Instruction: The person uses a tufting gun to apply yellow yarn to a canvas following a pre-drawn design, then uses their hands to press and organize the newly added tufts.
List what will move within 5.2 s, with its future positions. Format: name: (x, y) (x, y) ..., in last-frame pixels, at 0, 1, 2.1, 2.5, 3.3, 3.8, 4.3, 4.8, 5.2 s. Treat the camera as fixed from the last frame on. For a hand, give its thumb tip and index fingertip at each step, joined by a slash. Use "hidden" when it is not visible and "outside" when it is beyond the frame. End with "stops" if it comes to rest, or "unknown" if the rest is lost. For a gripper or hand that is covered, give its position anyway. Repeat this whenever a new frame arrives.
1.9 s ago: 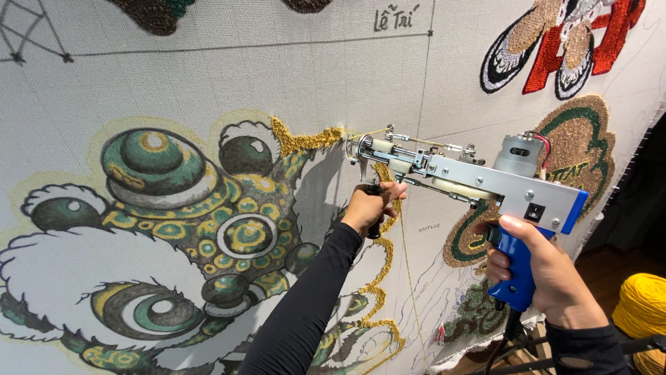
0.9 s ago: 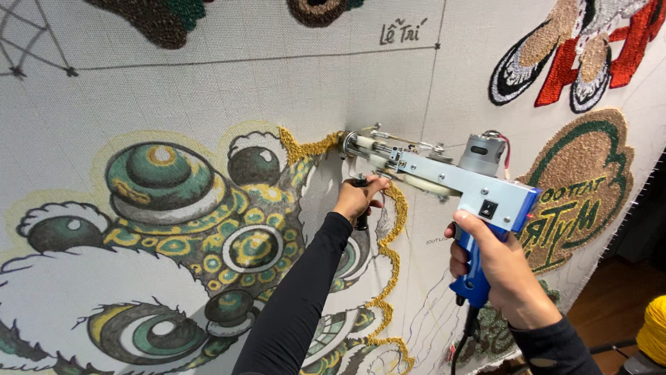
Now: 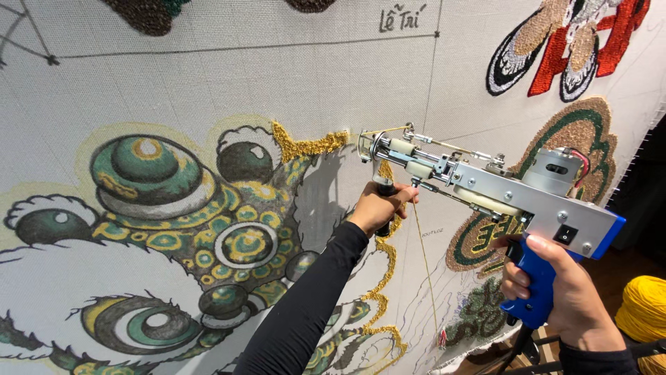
silver and blue tufting gun: (515, 196) (483, 187) (487, 183) (527, 191) (495, 183) (460, 177) (474, 173) (518, 190) (511, 194)
left hand: (413, 192)/(415, 198) (397, 183)/(393, 187) (395, 178)/(394, 182) (420, 193)/(421, 198) (401, 186)/(402, 190) (382, 172)/(387, 177) (384, 166)/(389, 171) (412, 187)/(418, 191) (416, 198)/(413, 199)
right hand: (534, 243)/(500, 249) (486, 225)/(468, 233) (488, 220)/(465, 226) (544, 235)/(505, 237) (504, 222)/(479, 230) (457, 212)/(455, 226) (464, 205)/(460, 221) (533, 235)/(497, 236) (529, 236)/(494, 242)

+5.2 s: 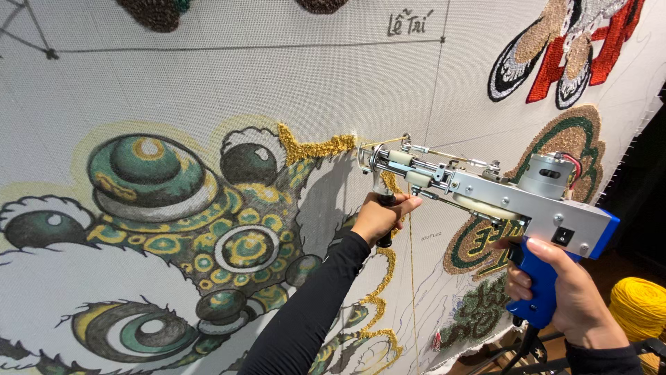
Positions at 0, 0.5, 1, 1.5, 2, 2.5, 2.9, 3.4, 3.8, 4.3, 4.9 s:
silver and blue tufting gun: (513, 200) (506, 197) (478, 185) (475, 183) (488, 187) (522, 200) (508, 197) (486, 190) (464, 184) (483, 188) (526, 199)
left hand: (418, 202)/(415, 203) (417, 198)/(414, 199) (393, 181)/(396, 188) (390, 174)/(391, 177) (398, 183)/(399, 180) (420, 198)/(420, 203) (417, 198)/(415, 201) (400, 185)/(400, 193) (388, 177)/(389, 183) (400, 180)/(394, 185) (424, 200)/(419, 202)
right hand: (532, 242)/(497, 247) (525, 237)/(492, 244) (479, 219)/(469, 227) (471, 217)/(464, 231) (494, 227)/(472, 230) (535, 246)/(499, 246) (522, 239)/(490, 243) (490, 228)/(473, 233) (465, 219)/(460, 234) (483, 225)/(466, 233) (541, 245)/(506, 246)

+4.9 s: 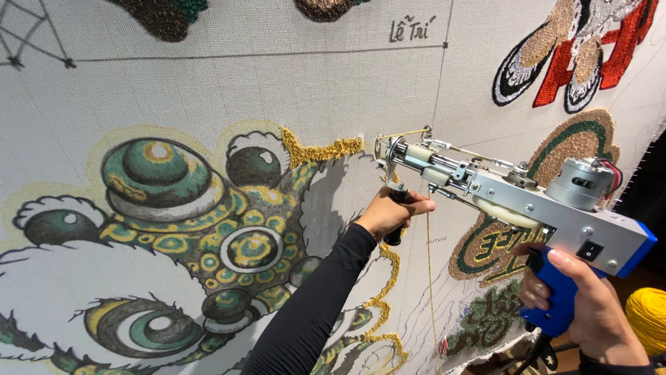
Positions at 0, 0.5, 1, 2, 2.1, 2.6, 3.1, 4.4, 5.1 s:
silver and blue tufting gun: (539, 208) (521, 205) (496, 194) (518, 199) (528, 203) (532, 210) (520, 203) (534, 206) (422, 250)
left hand: (433, 206)/(428, 208) (426, 203)/(423, 205) (407, 188)/(406, 195) (415, 189)/(417, 186) (420, 192)/(424, 195) (433, 205)/(430, 208) (425, 202)/(422, 202) (423, 192)/(426, 193) (361, 268)/(361, 268)
right hand: (553, 256)/(517, 256) (536, 249)/(502, 251) (500, 232)/(482, 242) (525, 240)/(502, 245) (540, 248)/(506, 250) (547, 254)/(511, 259) (535, 244)/(503, 251) (544, 247)/(509, 247) (441, 204)/(451, 169)

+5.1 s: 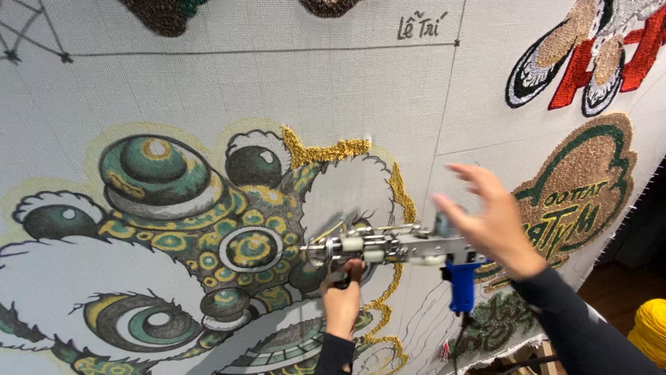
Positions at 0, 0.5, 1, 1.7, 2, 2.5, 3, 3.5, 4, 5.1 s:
silver and blue tufting gun: (421, 248) (391, 257) (386, 255) (385, 263) (392, 270) (395, 277) (397, 278) (397, 280) stops
left hand: (360, 264)/(360, 265) (342, 281)/(341, 277) (338, 278)/(336, 277) (338, 284)/(338, 284) (339, 286)/(337, 286) (342, 288)/(343, 291) (342, 291)/(342, 292) (343, 293)/(345, 294) (343, 293)/(345, 296) (341, 299)/(342, 299)
right hand: (438, 202)/(450, 167) (345, 191)/(348, 170) (342, 158)/(343, 151) (343, 158)/(349, 156) (347, 161)/(354, 155) (350, 164)/(358, 162) (349, 162)/(357, 159) (347, 160)/(353, 154) (348, 162)/(352, 157) (345, 156)/(350, 154)

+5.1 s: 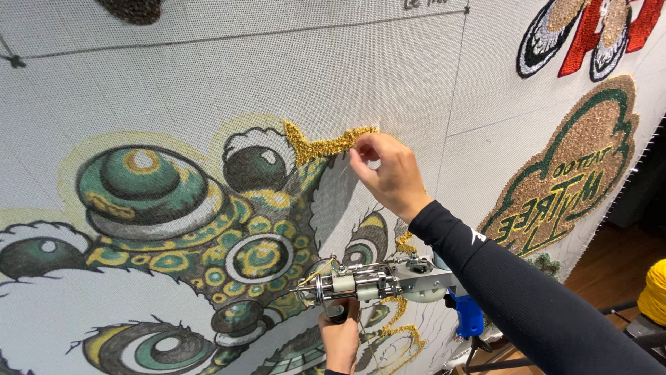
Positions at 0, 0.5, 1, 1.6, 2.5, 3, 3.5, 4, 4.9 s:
silver and blue tufting gun: (411, 281) (410, 284) (410, 286) (408, 287) (404, 293) (406, 294) (403, 295) (402, 301) (407, 304)
left hand: (355, 301)/(356, 301) (355, 303)/(354, 303) (355, 305)/(357, 304) (355, 306)/(355, 306) (350, 310)/(347, 308) (352, 313)/(351, 313) (349, 315)/(347, 315) (347, 319)/(345, 320) (353, 319)/(351, 318)
right hand: (353, 153)/(357, 149) (354, 160)/(362, 158) (367, 159)/(373, 160) (361, 153)/(368, 155) (362, 161)/(367, 166) (350, 166)/(357, 164) (340, 174)/(348, 170) (339, 175)/(345, 176) (343, 160)/(348, 165)

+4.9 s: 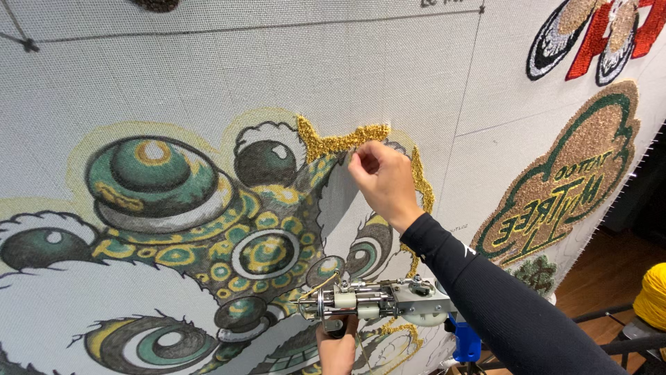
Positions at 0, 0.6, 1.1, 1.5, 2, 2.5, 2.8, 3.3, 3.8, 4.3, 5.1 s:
silver and blue tufting gun: (408, 302) (410, 306) (412, 309) (413, 309) (417, 312) (419, 312) (418, 312) (424, 317) (447, 321) (495, 299) (545, 296)
left hand: (354, 316)/(352, 316) (355, 318)/(353, 315) (356, 319)/(348, 318) (358, 320)/(354, 317) (360, 320)/(354, 319) (363, 320)/(361, 320) (363, 320)/(362, 318) (370, 323)/(369, 324) (370, 322)/(364, 326) (400, 300)/(397, 297) (450, 293)/(445, 302)
right hand: (352, 157)/(356, 162) (354, 173)/(359, 177) (356, 151)/(357, 152) (351, 167)/(359, 165) (367, 157)/(370, 155) (356, 171)/(362, 170) (350, 161)/(354, 162) (349, 180)/(356, 175) (420, 238)/(412, 228) (599, 328)/(514, 302) (621, 326)/(553, 326)

